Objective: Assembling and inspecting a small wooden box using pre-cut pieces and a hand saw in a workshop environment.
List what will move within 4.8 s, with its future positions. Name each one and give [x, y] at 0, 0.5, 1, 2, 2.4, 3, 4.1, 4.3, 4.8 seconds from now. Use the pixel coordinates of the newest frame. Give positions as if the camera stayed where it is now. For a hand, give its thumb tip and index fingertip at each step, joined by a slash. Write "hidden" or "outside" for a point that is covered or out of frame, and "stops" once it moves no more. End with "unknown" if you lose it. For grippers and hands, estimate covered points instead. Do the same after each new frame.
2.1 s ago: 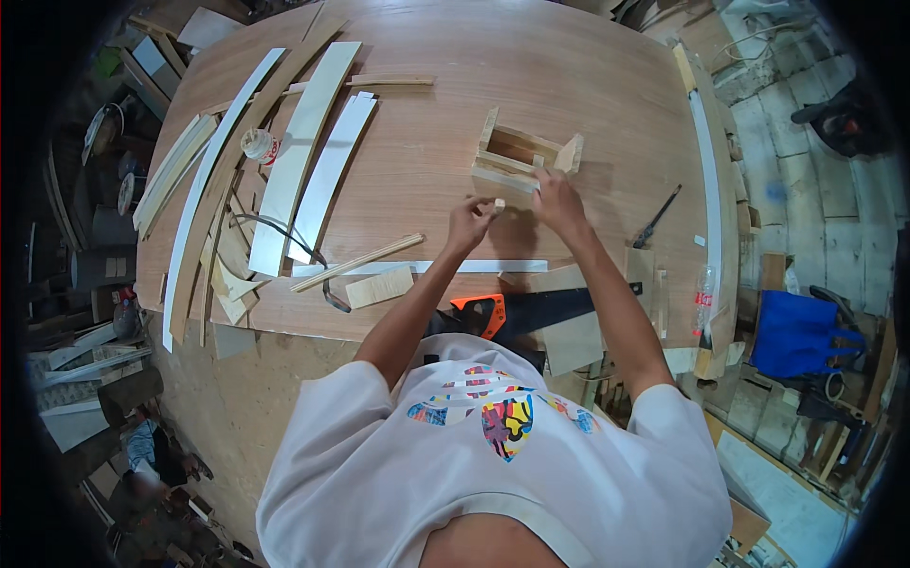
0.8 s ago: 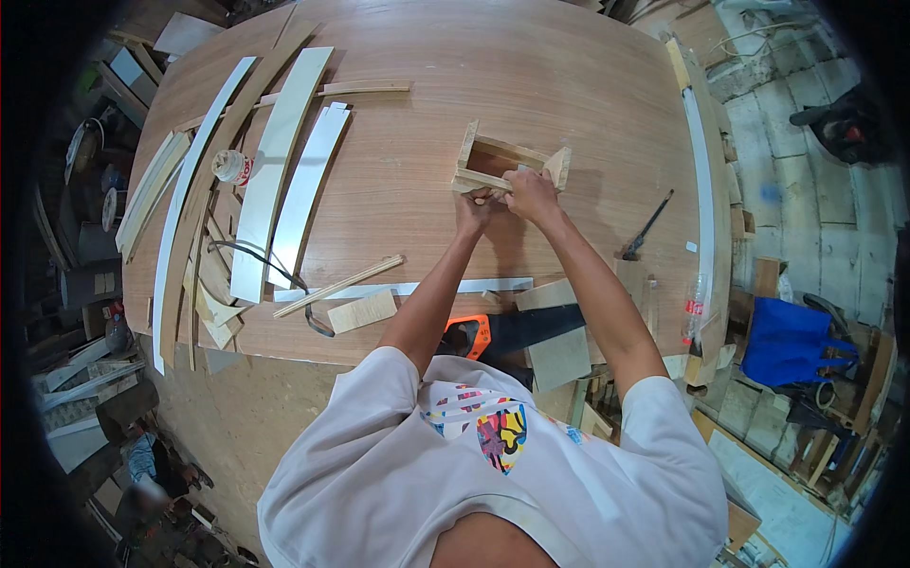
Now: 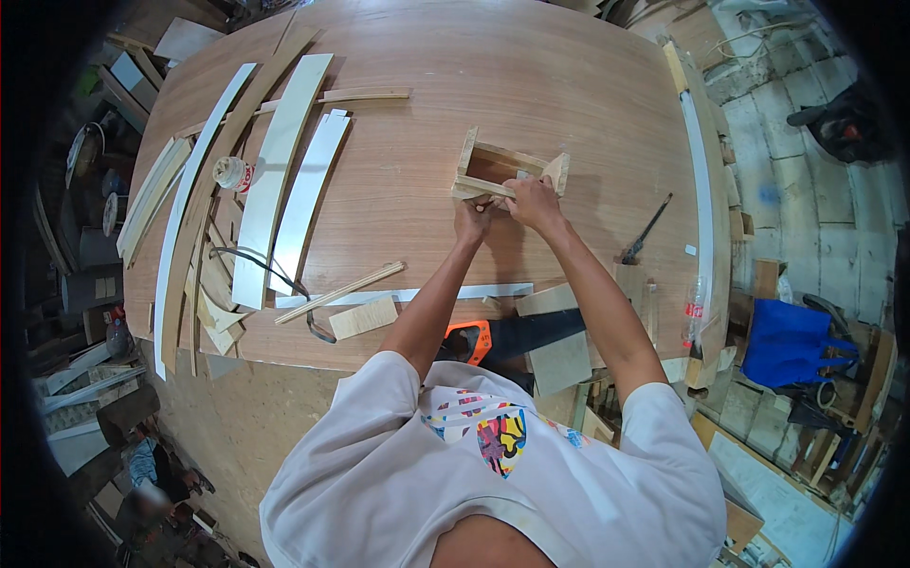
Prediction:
left hand: [497, 202]/[491, 198] [491, 204]/[491, 197] [489, 205]/[488, 197] [450, 187]/[443, 163] [455, 188]/[466, 149] stops
right hand: [504, 201]/[506, 192] [506, 201]/[506, 191] [504, 201]/[508, 195] [520, 196]/[516, 179] [551, 215]/[546, 177] [545, 212]/[546, 182] stops

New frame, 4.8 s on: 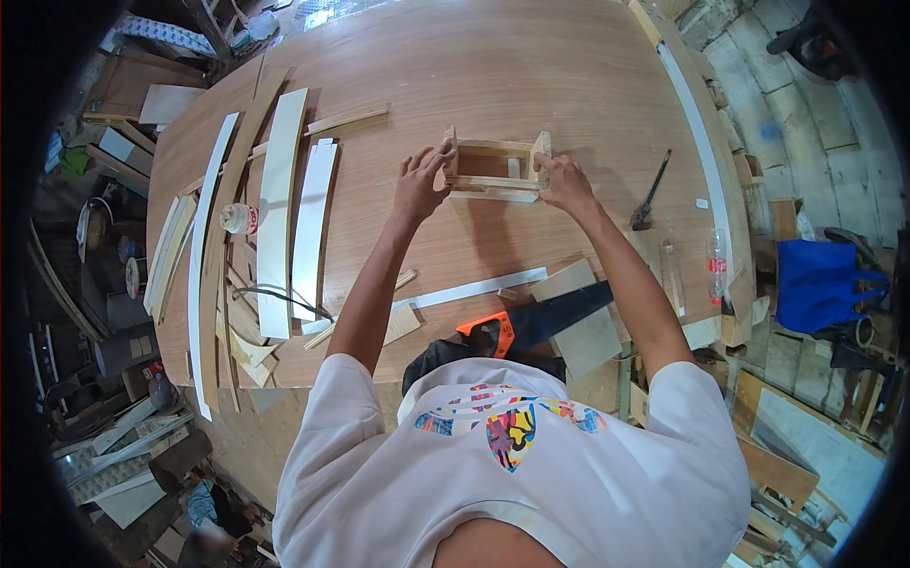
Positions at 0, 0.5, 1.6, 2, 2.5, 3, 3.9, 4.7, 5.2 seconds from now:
small open wooden box: [496, 166] [495, 166] [495, 166] [491, 167] [491, 174] [491, 179] [461, 196] [475, 212] [481, 218]
short wooden strip: [496, 182] [495, 182] [494, 183] [490, 186] [489, 197] [473, 196] [431, 191] [456, 192] [471, 191]
small white rectangular scrap: [513, 168] [513, 168] [513, 168] [513, 168] [515, 173] [515, 189] [466, 224] [466, 239] [463, 240]
left hand: [449, 187]/[453, 151] [447, 187]/[452, 151] [449, 187]/[452, 149] [447, 213]/[424, 173] [446, 207]/[441, 188] [438, 185]/[426, 166] [429, 248]/[406, 234] [473, 268]/[441, 231] [452, 279]/[420, 220]
right hand: [545, 189]/[542, 168] [543, 190]/[541, 169] [545, 195]/[536, 161] [562, 182]/[563, 156] [539, 175]/[533, 152] [542, 190]/[541, 181] [526, 211]/[516, 201] [526, 206]/[525, 190] [495, 255]/[492, 251]

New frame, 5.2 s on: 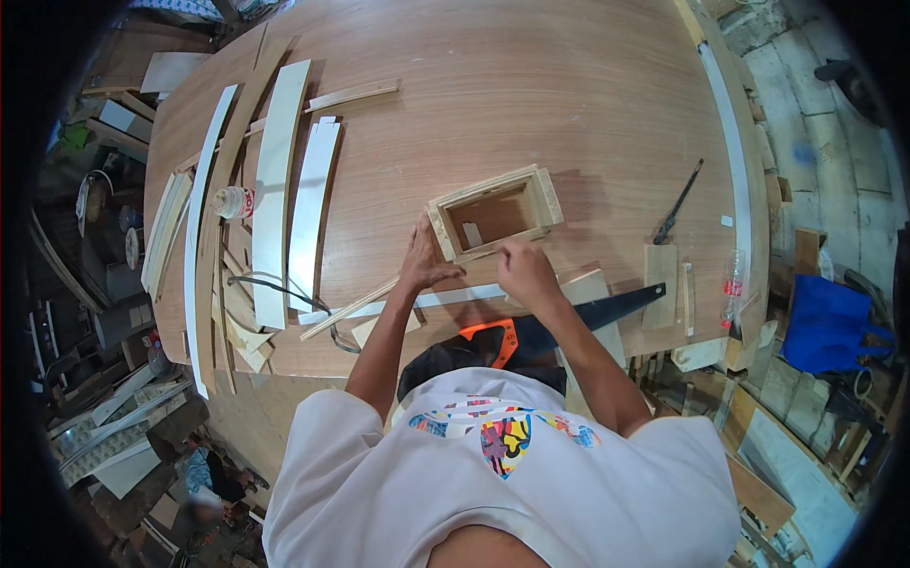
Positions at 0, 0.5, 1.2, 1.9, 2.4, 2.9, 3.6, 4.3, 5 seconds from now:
short wooden strip: [688, 298] [688, 298] [688, 298] [688, 298] [688, 298] [688, 298] [683, 284] [686, 315] [574, 271]
small wooden spacer block: [519, 300] [519, 300] [519, 300] [519, 300] [519, 300] [519, 300] [519, 300] [502, 281] [498, 235]
small white rectangular scrap: [472, 234] [473, 228] [475, 220] [661, 150] [638, 140] stops
hand saw with orange handle: [540, 331] [540, 331] [540, 331] [540, 331] [540, 331] [544, 321] [538, 322] [544, 297] [544, 297]
left hand: [457, 274]/[427, 209] [460, 268]/[433, 206] [461, 265]/[435, 205] [439, 254]/[421, 206] [413, 290]/[410, 275] [482, 332]/[455, 288] [468, 337]/[468, 324] [510, 280]/[506, 273] [498, 235]/[493, 222]
right hand: [506, 259]/[503, 253] [470, 235]/[482, 220] [467, 229]/[486, 217] [676, 163]/[673, 184] [668, 345]/[662, 347] [657, 324]/[657, 323] [680, 288]/[684, 284] [690, 296]/[670, 289] [582, 263]/[579, 249]

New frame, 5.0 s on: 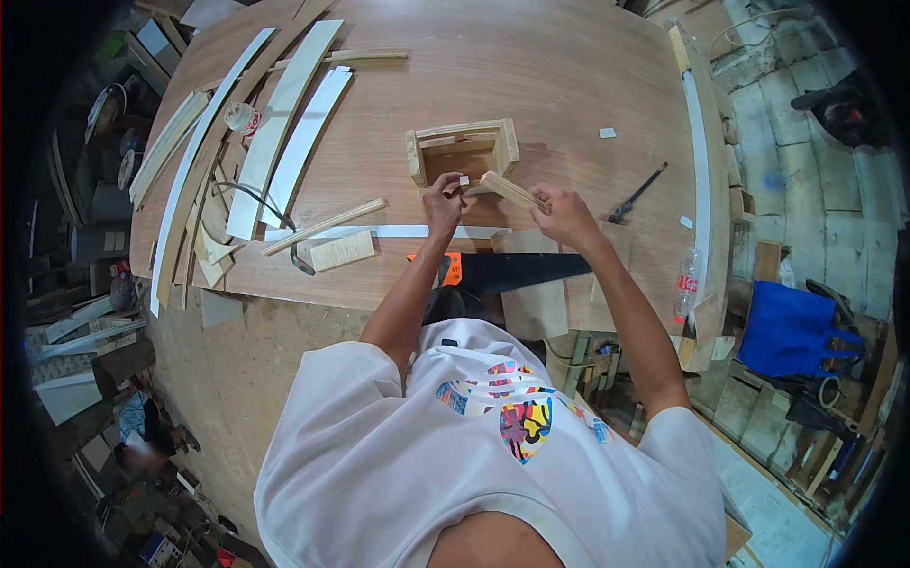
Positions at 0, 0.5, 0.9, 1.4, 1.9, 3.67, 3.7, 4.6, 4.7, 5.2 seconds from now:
short wooden strip: [523, 196] [478, 180] [464, 179] [470, 183] [499, 172] [476, 179] [476, 178] [461, 184] stops
small wooden spacer block: [464, 182] [447, 196] [443, 201] [450, 200] [468, 188] [451, 199] [451, 199] hidden hidden hidden
left hand: [464, 188]/[462, 175] [458, 189]/[462, 179] [456, 195]/[460, 198] [466, 193]/[463, 190] [476, 193]/[467, 186] [460, 201]/[464, 197] [460, 201]/[464, 198] stops
right hand: [535, 209]/[534, 199] [489, 188]/[480, 180] [476, 187]/[469, 178] [483, 192]/[478, 179] [515, 185]/[512, 169] [482, 187]/[475, 180] [482, 187]/[475, 179] [473, 187]/[464, 180] stops

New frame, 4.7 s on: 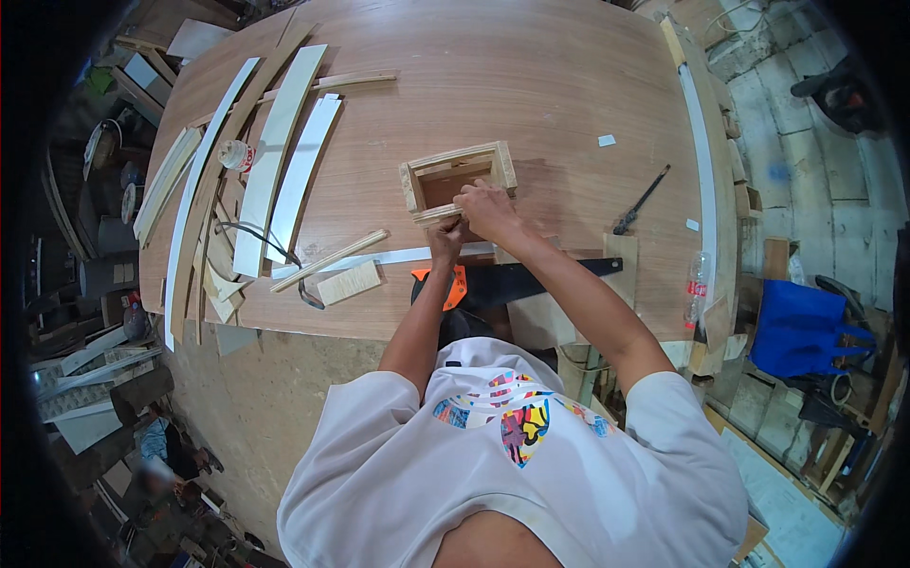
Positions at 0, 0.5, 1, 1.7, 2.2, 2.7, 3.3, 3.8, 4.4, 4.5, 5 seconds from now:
left hand: [463, 218]/[465, 224] [463, 221]/[468, 226] [463, 220]/[468, 227] [465, 220]/[468, 227] [464, 222]/[467, 221] [460, 222]/[460, 215] [422, 228]/[406, 203] [426, 221]/[419, 180] [421, 216]/[419, 179] stops
right hand: [473, 212]/[464, 206] [468, 215]/[466, 209] [469, 215]/[463, 210] [471, 213]/[462, 206] [479, 207]/[466, 193] [534, 195]/[525, 165] [519, 200]/[498, 166] [517, 194]/[500, 165] stops

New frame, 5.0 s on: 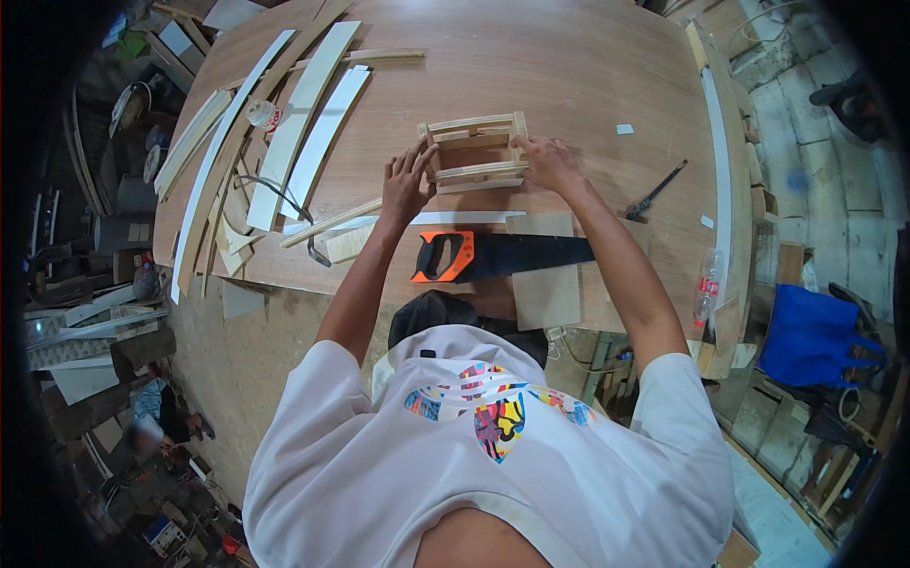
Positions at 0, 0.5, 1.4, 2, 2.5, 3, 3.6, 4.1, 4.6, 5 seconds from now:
small wooden spacer block: hidden [461, 156] [461, 156] hidden hidden [460, 156] [440, 167] [477, 215] [452, 224] [424, 222]
left hand: [430, 185]/[437, 144] [429, 185]/[436, 145] [424, 202]/[393, 165] [351, 288]/[325, 274] [364, 284]/[341, 266] [365, 298]/[343, 283] [390, 230]/[384, 210] [482, 228]/[488, 205] [437, 218]/[461, 224] [416, 223]/[432, 223]

